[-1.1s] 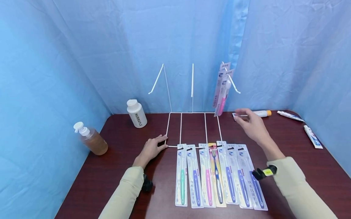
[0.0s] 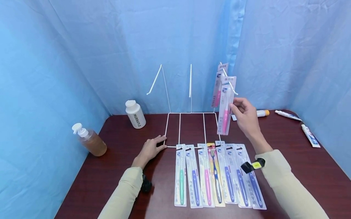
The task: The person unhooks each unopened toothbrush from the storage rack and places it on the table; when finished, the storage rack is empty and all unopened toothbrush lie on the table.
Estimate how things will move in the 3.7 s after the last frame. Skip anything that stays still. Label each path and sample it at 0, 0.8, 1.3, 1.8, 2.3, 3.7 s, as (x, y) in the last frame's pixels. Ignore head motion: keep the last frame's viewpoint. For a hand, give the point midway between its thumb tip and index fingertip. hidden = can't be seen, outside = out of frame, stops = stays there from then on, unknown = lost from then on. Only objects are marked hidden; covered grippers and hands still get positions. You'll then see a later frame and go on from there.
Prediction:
packaged pink toothbrush: (227, 106) (241, 122) (262, 143) (267, 171) (263, 177) (264, 180)
right hand: (233, 102) (248, 117) (267, 135) (268, 159) (267, 164) (225, 84)

